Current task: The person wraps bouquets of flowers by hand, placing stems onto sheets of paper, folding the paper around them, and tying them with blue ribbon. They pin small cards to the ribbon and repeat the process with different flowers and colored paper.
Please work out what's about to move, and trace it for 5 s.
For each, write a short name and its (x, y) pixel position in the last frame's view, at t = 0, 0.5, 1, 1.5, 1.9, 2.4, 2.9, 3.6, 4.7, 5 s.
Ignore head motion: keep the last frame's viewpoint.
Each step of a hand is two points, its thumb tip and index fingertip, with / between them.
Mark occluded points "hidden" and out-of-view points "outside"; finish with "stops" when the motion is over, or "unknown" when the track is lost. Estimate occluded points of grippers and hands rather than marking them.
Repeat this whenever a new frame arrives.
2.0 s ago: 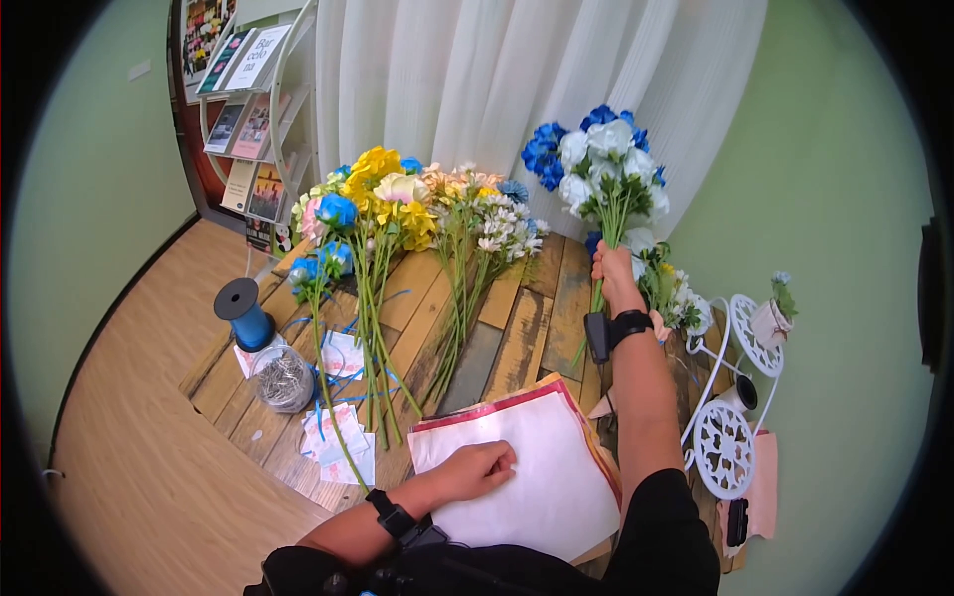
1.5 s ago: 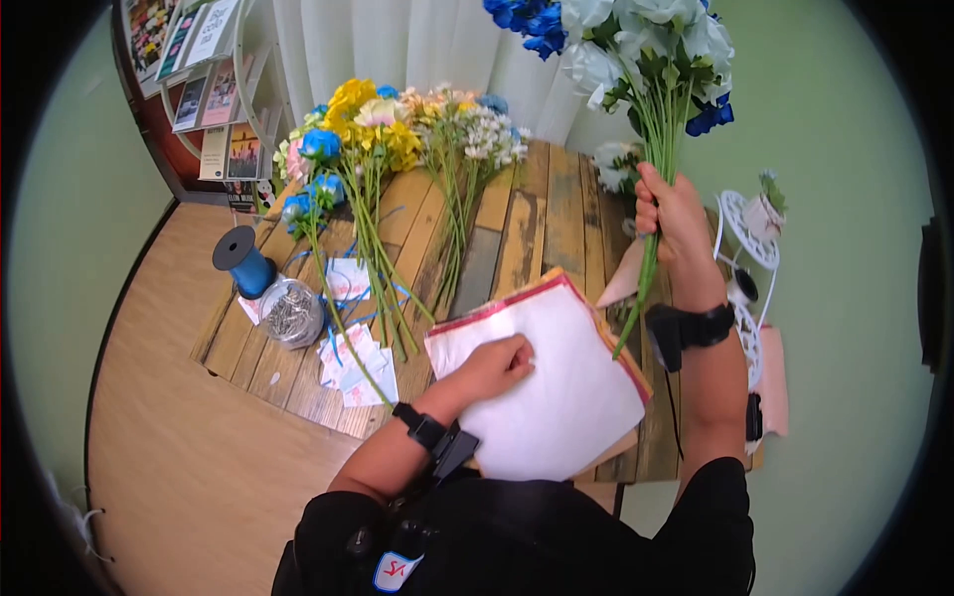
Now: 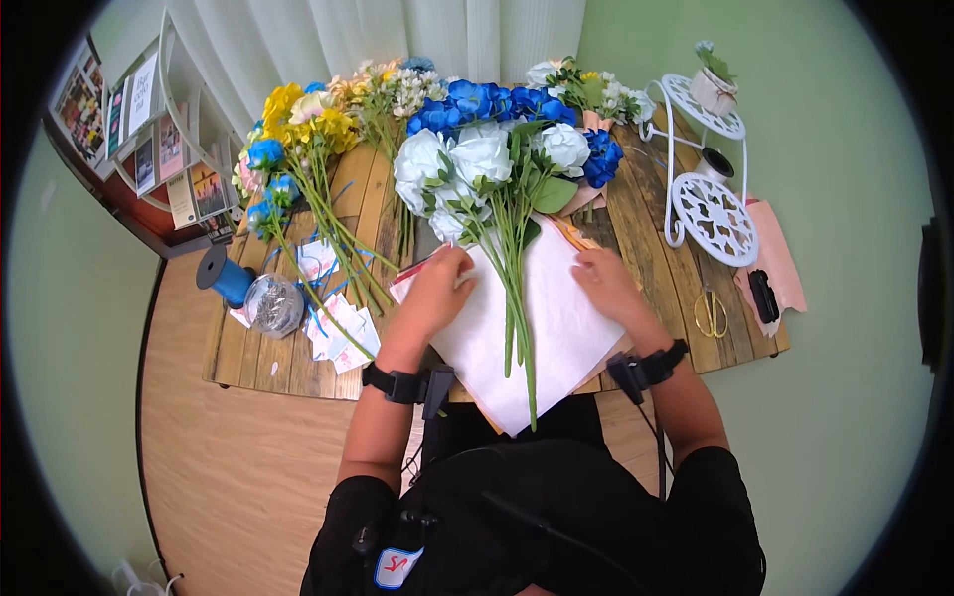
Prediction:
bunch of blue and white flowers: (504, 179) (504, 179) (504, 179) (504, 179) (504, 179) (504, 179) (504, 179) (504, 179) (485, 163) (490, 161)
white wrapping paper sheet: (517, 320) (516, 313) (518, 316) (520, 314) (498, 326) (482, 325) (506, 311) (508, 318) (518, 331) (522, 310)
left hand: (474, 284)/(470, 272) (415, 291)/(400, 278) (407, 292)/(403, 272) (420, 273)/(411, 281) (442, 252)/(441, 264) (416, 250)/(421, 262) (409, 264)/(402, 270) (422, 266)/(417, 276) (549, 250)/(546, 264) (464, 245)/(452, 247)
right hand: (573, 269)/(580, 261) (600, 294)/(613, 281) (607, 293)/(614, 287) (595, 275)/(595, 280) (491, 275)/(486, 279) (562, 207)/(533, 245) (536, 231)/(533, 234) (573, 289)/(581, 294) (518, 307)/(500, 280) (534, 274)/(512, 274)

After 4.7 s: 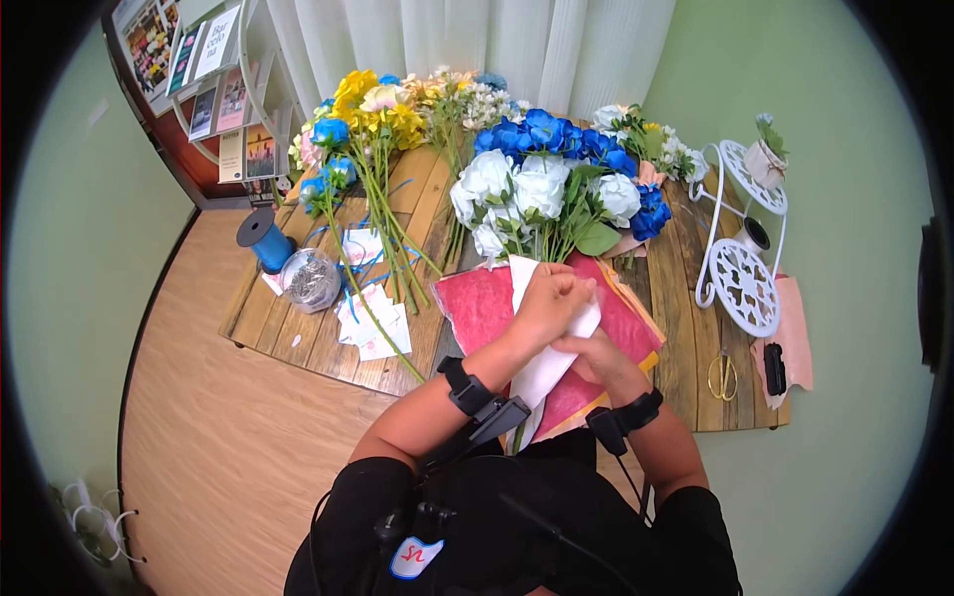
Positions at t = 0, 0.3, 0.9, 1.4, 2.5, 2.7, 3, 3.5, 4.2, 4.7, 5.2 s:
bunch of blue and white flowers: (555, 194) (556, 192) (554, 188) (553, 185) (554, 194) (552, 195) (552, 194) (549, 189) (534, 187) stops
white wrapping paper sheet: (546, 358) (552, 338) (547, 341) (545, 346) (564, 349) (568, 352) (565, 353) (563, 353) (550, 355) (542, 351) (541, 350)
left hand: (593, 287)/(587, 299) (513, 265)/(500, 265) (546, 284)/(558, 291) (546, 282)/(556, 288) (563, 290)/(564, 284) (566, 294)/(567, 286) (570, 293)/(572, 285) (569, 292)/(572, 283) (553, 281)/(553, 294) (487, 269)/(474, 257) (369, 261)/(365, 255)
right hand: (555, 334)/(541, 305) (573, 307)/(551, 302) (577, 309)/(575, 300) (546, 309)/(546, 305) (562, 393)/(576, 346) (569, 410)/(566, 398) (553, 415)/(543, 389) (615, 365)/(610, 354) (554, 301)/(543, 295) (543, 310)/(533, 300) (543, 310)/(534, 299)

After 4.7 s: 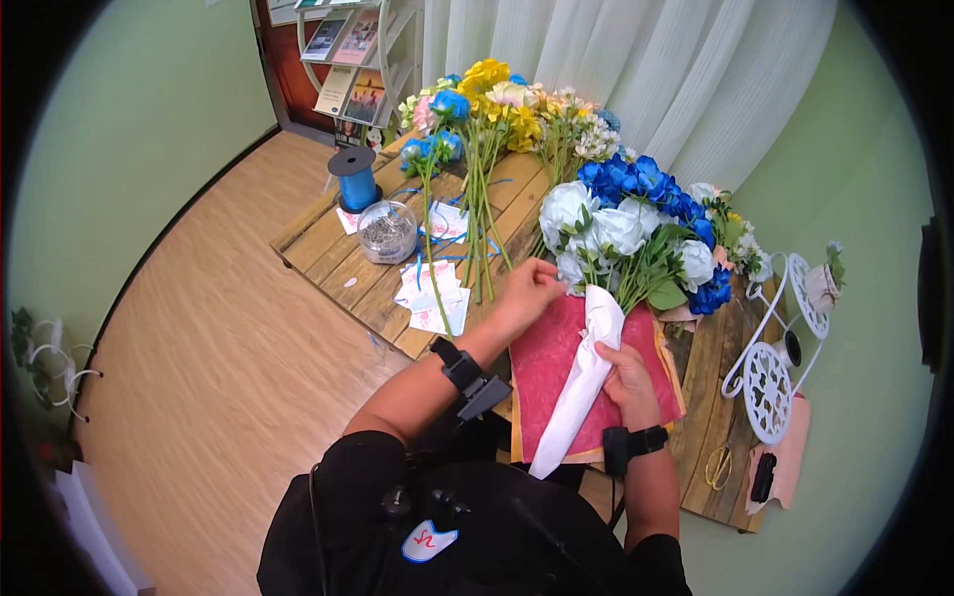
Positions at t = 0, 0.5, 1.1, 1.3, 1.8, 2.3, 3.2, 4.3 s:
piece of blue ribbon: hidden (443, 229) (437, 218) (436, 207) (462, 180) (562, 301) (547, 320) (625, 354)
left hand: (563, 288)/(554, 273) (452, 238)/(449, 231) (452, 197)/(444, 197) (454, 164)/(448, 167) (472, 115)/(471, 125) (585, 241)/(584, 279) (622, 331)/(617, 333) (609, 338)/(603, 340)
right hand: (598, 345)/(591, 332) (599, 344)/(592, 332) (599, 345)/(593, 332) (600, 346)/(593, 332) (602, 345)/(594, 330) (610, 342)/(601, 328) (616, 337)/(611, 324) (635, 352)/(636, 364)

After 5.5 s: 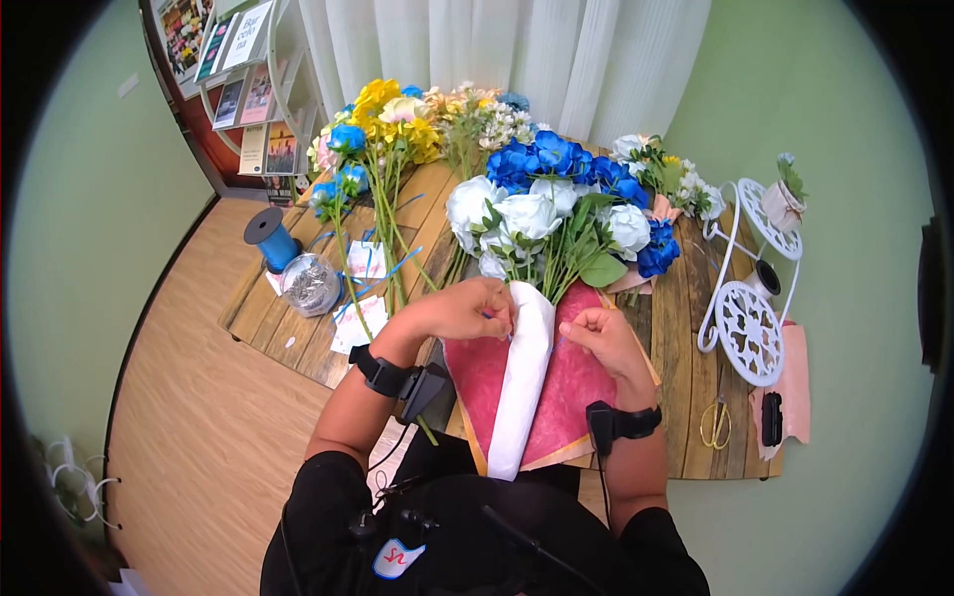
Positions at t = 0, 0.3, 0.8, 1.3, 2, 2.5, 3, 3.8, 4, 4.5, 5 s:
piece of blue ribbon: (549, 331) (549, 324) (553, 322) (555, 325) (547, 334) (538, 338) (550, 318) (537, 334) (538, 357) stops
left hand: (506, 333)/(503, 333) (542, 317)/(540, 327) (549, 340)/(547, 337) (548, 341)/(545, 339) (543, 326)/(535, 325) (525, 340)/(531, 334) (531, 336)/(528, 332) (523, 319)/(515, 320) (496, 343)/(484, 343) (522, 320)/(511, 323) (516, 354)/(518, 341)
right hand: (562, 327)/(570, 339) (557, 325)/(561, 334) (560, 321)/(560, 312) (563, 323)/(558, 309) (557, 334)/(561, 333) (552, 323)/(547, 331) (551, 316)/(547, 326) (566, 318)/(571, 322) (576, 345)/(589, 347) (577, 331)/(585, 335) (550, 356)/(551, 347)

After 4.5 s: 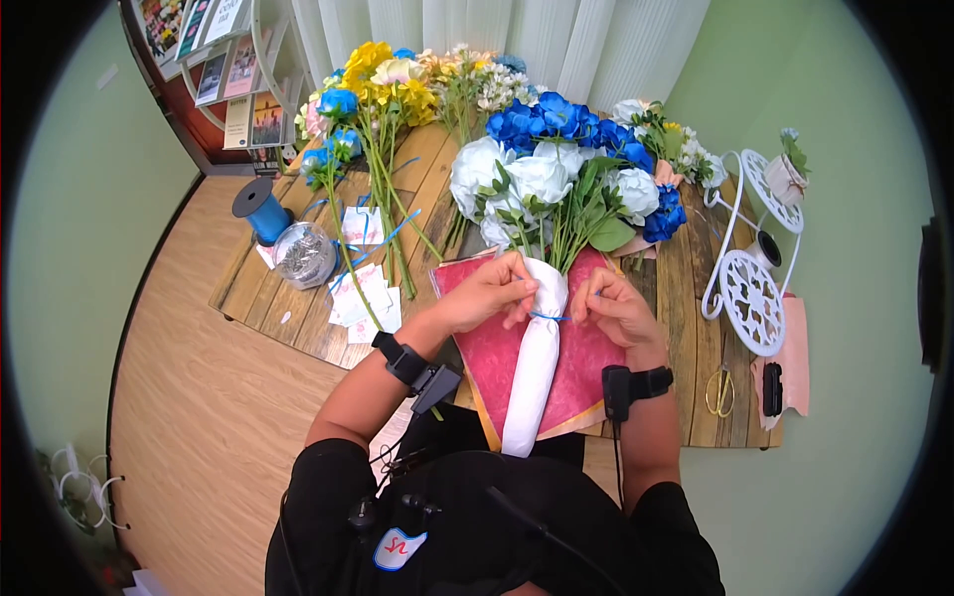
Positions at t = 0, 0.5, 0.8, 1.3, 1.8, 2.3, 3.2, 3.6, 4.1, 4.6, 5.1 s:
left hand: (535, 284)/(522, 288) (528, 320)/(529, 307) (528, 325)/(525, 320) (534, 343)/(530, 340) (538, 337)/(528, 334) (542, 316)/(544, 321) (535, 316)/(541, 316) (539, 316)/(543, 308) (540, 321)/(543, 320) stops
right hand: (593, 296)/(600, 300) (563, 321)/(564, 312) (567, 326)/(565, 319) (570, 333)/(571, 331) (571, 329)/(572, 330) (568, 326)/(565, 325) (552, 331)/(550, 322) (557, 327)/(551, 321) (554, 321)/(567, 311) (553, 319)/(556, 313) (556, 329)/(556, 322)

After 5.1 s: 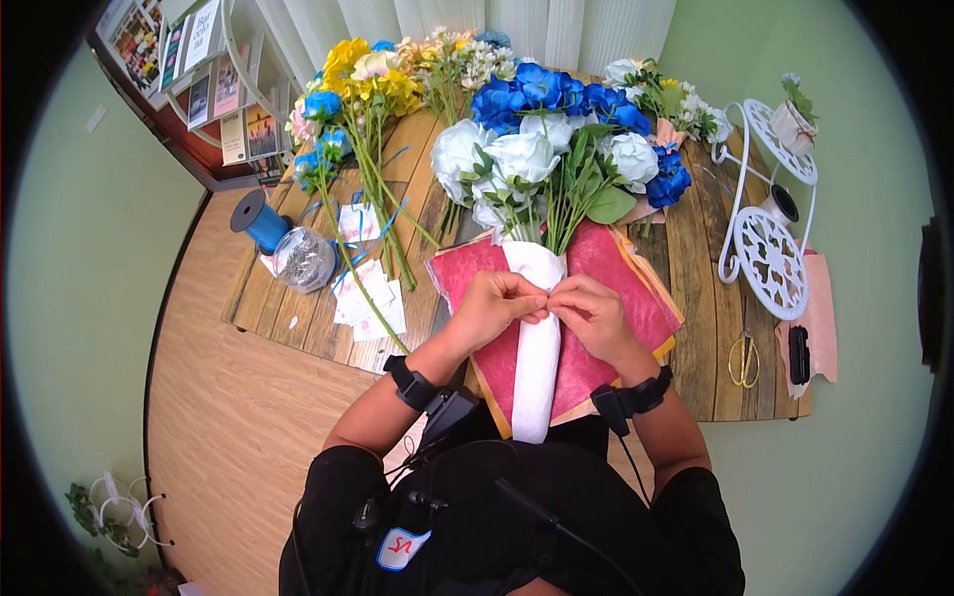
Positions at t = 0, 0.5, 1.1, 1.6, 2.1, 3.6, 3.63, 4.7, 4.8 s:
left hand: (541, 298)/(544, 298) (542, 304)/(541, 302) (539, 319)/(541, 312) (531, 314)/(534, 304) (533, 310)/(533, 301) (514, 314)/(520, 303) (514, 314)/(520, 303) (358, 232)/(352, 233) (337, 231)/(333, 231)
right hand: (558, 308)/(556, 301) (559, 301)/(558, 291) (558, 307)/(550, 294) (551, 302)/(555, 292) (548, 292)/(548, 292) (563, 286)/(572, 284) (567, 283)/(575, 283) (530, 312)/(546, 314) (531, 312)/(547, 315)

